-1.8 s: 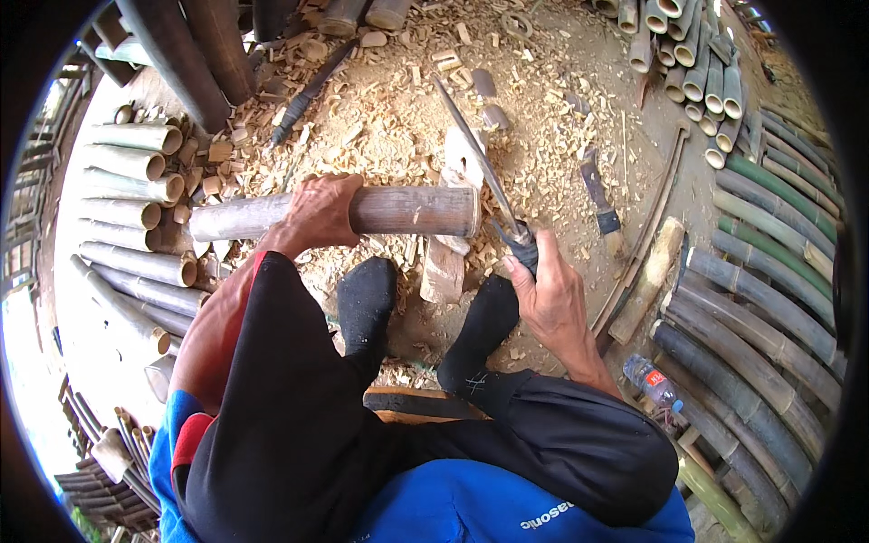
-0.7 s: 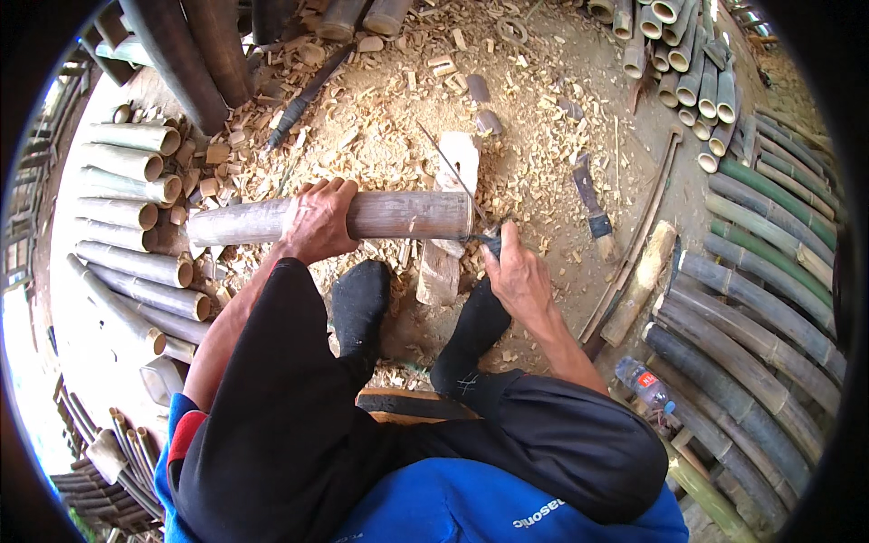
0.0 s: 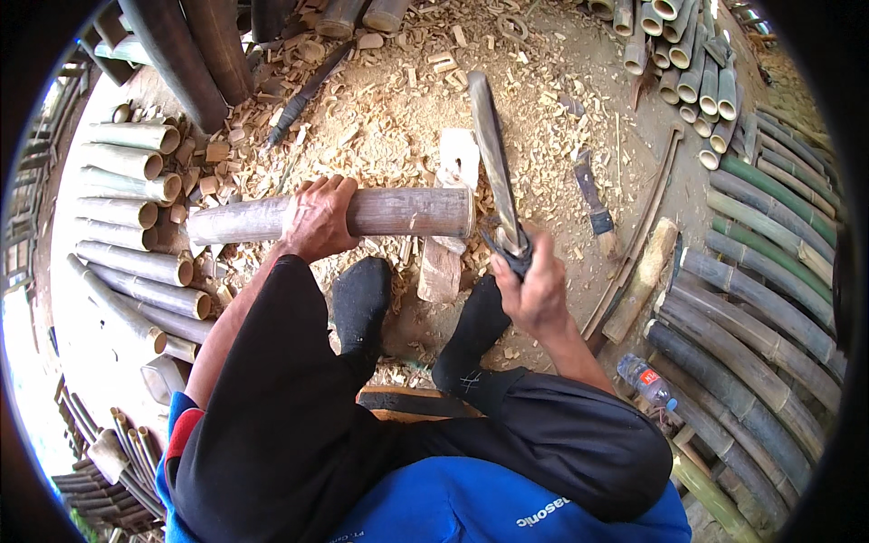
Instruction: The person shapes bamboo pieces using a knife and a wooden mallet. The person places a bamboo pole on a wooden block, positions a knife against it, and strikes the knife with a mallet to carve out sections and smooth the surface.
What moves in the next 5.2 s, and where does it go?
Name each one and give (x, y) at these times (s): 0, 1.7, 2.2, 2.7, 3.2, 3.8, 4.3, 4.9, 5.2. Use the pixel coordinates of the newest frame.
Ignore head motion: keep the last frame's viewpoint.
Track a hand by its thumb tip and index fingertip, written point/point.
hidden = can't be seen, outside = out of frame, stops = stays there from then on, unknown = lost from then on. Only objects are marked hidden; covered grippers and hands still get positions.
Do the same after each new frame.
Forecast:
curved knife with black handle: (501, 190) (478, 206) (474, 197) (485, 188) (479, 188) (492, 176) (507, 197) (496, 219) (505, 177)

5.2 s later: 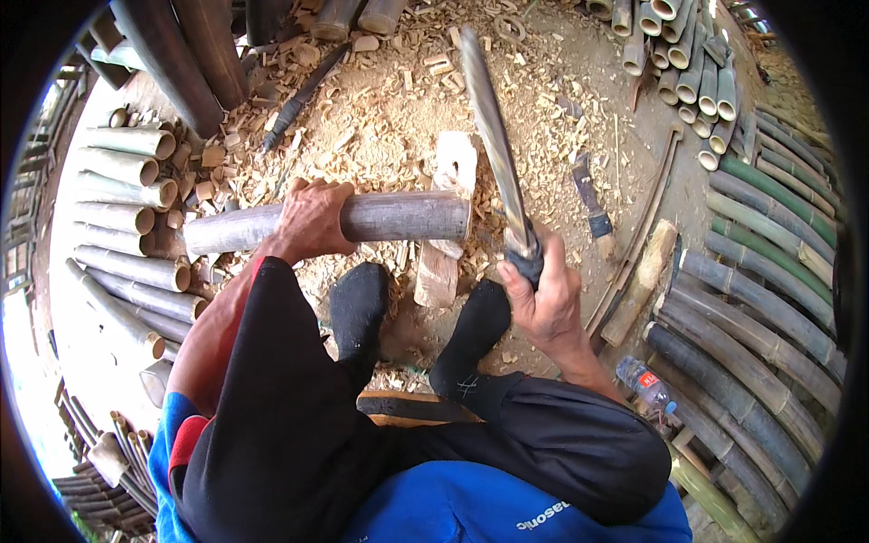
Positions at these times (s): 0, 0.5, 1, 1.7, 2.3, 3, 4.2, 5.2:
dark bamboo tube with trimmed end: (329, 220) (330, 220) (332, 219) (324, 219) (330, 216) (347, 120) (395, 194) (468, 249)
curved knife with black handle: (506, 183) (503, 185) (491, 210) (491, 199) (475, 201) (558, 276) (553, 285) (553, 285)
notched wooden block: (443, 244) (443, 244) (443, 244) (443, 244) (443, 244) (443, 244) (458, 162) (430, 130)
left hand: (349, 247)/(350, 199) (351, 239)/(347, 198) (355, 238)/(350, 197) (351, 238)/(346, 198) (357, 237)/(352, 195) (310, 189)/(295, 134) (401, 244)/(391, 212) (365, 170)/(365, 119)
right hand: (503, 255)/(521, 237) (493, 258)/(513, 235) (494, 259)/(513, 244) (488, 266)/(510, 252) (486, 257)/(501, 246) (555, 309)/(583, 298) (483, 190)/(483, 129) (444, 256)/(492, 214)

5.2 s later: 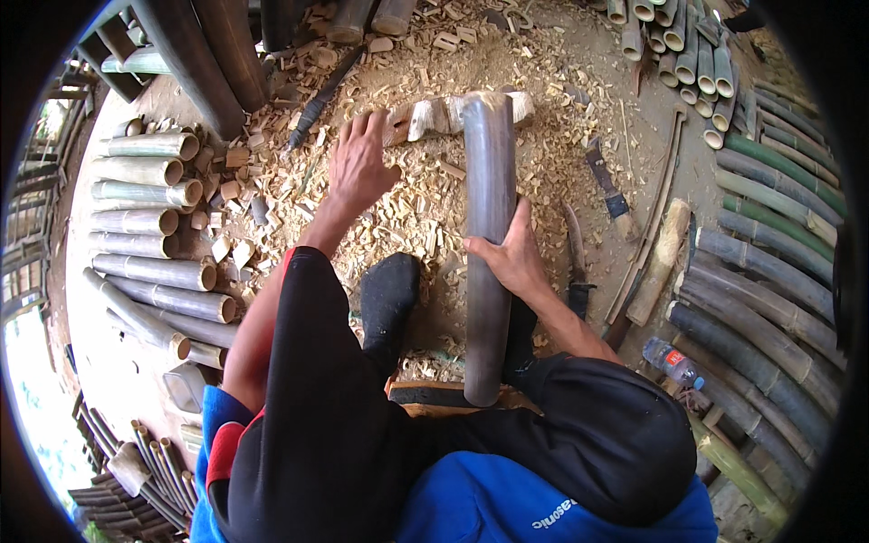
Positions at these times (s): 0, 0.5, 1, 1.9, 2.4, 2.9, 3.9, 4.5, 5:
dark bamboo tube with trimmed end: (490, 238) (455, 229) (450, 237) (449, 232) (452, 215) stops
straight machete with black handle: (323, 98) (323, 98) (323, 98) (323, 98) (323, 98) (323, 98) (335, 74) (321, 95) (527, 133)
left hand: (388, 164)/(385, 115) (359, 151)/(374, 122) (359, 158)/(363, 124) (356, 156)/(361, 115) (325, 327)/(345, 316) (298, 369)/(305, 377) (332, 118)/(324, 99) (329, 150)/(324, 152) (402, 91)/(379, 100)
right hand: (470, 239)/(513, 198) (436, 243)/(473, 202) (437, 252)/(466, 213) (435, 245)/(463, 208) (565, 295)/(578, 284) (568, 308)/(579, 295) outside (395, 204)/(389, 164) (519, 176)/(529, 154)

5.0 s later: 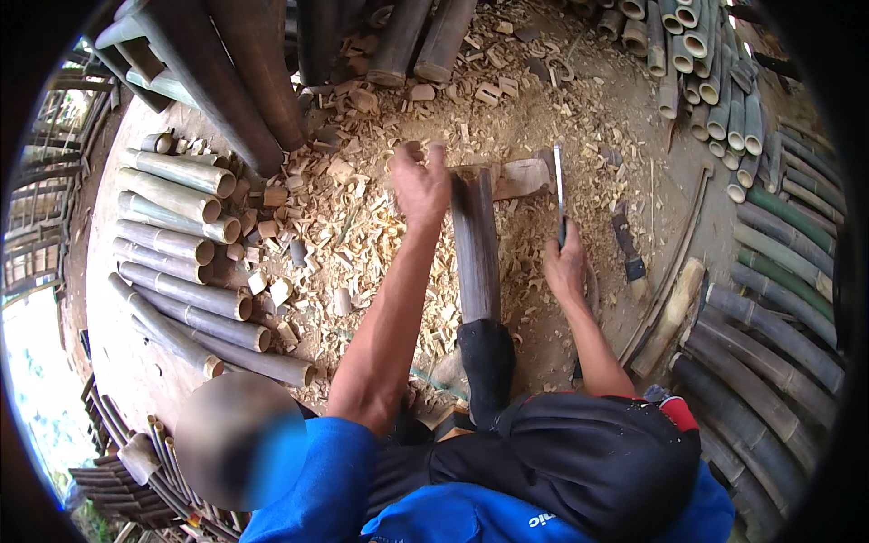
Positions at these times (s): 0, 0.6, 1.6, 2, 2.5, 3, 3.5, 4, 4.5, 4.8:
notched wooden block: (486, 183) (463, 184) stops
purplish bamboo tube with pale node: (156, 262) (156, 262) (156, 262) (156, 241) (168, 259) (185, 287) (220, 299) (195, 271) (170, 266) (170, 266)
left hand: (446, 152)/(421, 154) (273, 361)/(270, 338) (159, 354)/(157, 344) (206, 243)/(201, 261) (185, 278)/(205, 251) (194, 291)/(205, 268) (209, 290)/(210, 290) (195, 270)/(180, 283) (200, 344)/(187, 359) (209, 324)/(207, 335)
right hand: (548, 240)/(559, 217) (529, 315)/(505, 325) (455, 336)/(451, 335) (459, 334)/(455, 334) stops

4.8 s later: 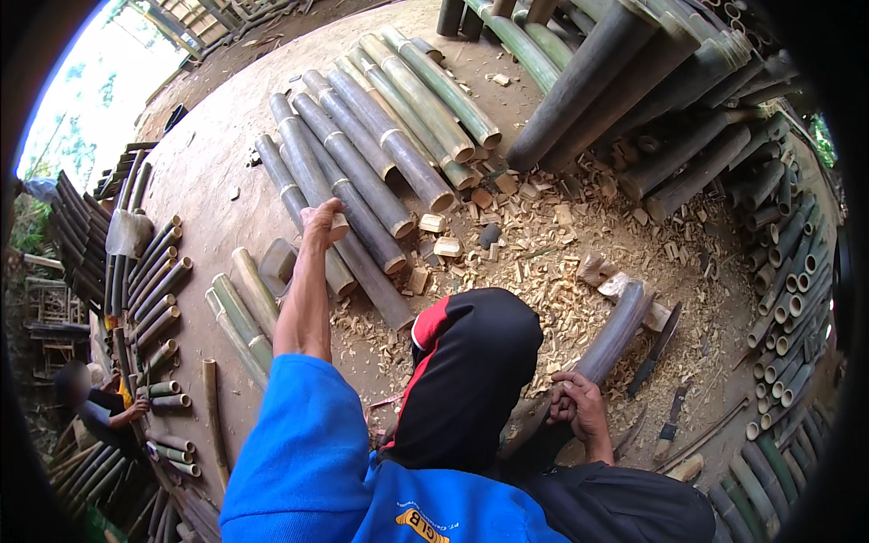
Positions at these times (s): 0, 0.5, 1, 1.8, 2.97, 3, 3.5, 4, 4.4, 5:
slim grey bamboo tube: (307, 166) (347, 166) (366, 157) stops
long dark brown bamboo pole: (352, 251) (352, 251) (352, 251) (336, 237) (336, 230) (334, 230) (335, 231) (289, 211) (338, 200) (165, 140)
left hand: (346, 208)/(332, 214) (398, 207)/(383, 210) (385, 263)/(363, 254) (383, 295)/(390, 290) (394, 279)/(393, 278) (395, 282)/(395, 281) (390, 258)/(385, 256) (370, 262)/(345, 245) (324, 160)/(287, 157) (185, 139)/(189, 113)

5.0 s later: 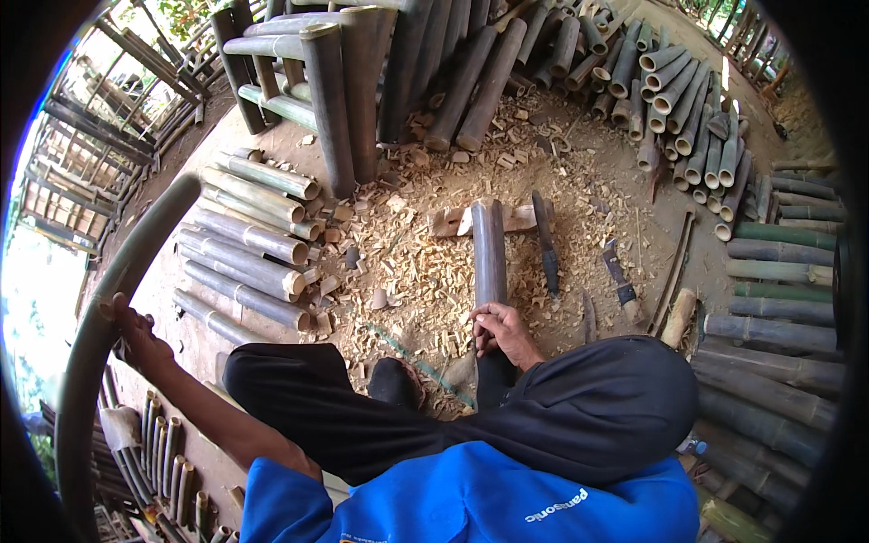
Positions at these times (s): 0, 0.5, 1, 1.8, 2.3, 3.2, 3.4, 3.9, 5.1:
straight machete with black handle: (546, 242) (546, 242) (546, 242) (546, 245) (547, 216) (547, 229) (524, 231) (542, 235) hidden
long dark brown bamboo pole: (106, 310) (221, 261) (297, 188) (475, 101) (498, 136) (493, 140) (493, 139) (494, 142) (604, 241)
left hand: (117, 304)/(112, 291) (177, 264)/(185, 253) (274, 188)/(299, 176) (502, 107)/(496, 64) (570, 169)/(552, 123) (584, 172)/(573, 140) (585, 167)/(573, 137) (588, 165)/(577, 136) (597, 307)/(592, 285)
right hand: (482, 314)/(474, 315) (521, 314)/(502, 326) (530, 335)/(520, 345) (541, 261)/(548, 263) (547, 260)/(558, 247) (529, 254)/(536, 248) (540, 248)/(545, 245) (581, 234)/(585, 236) (633, 290)/(628, 284)

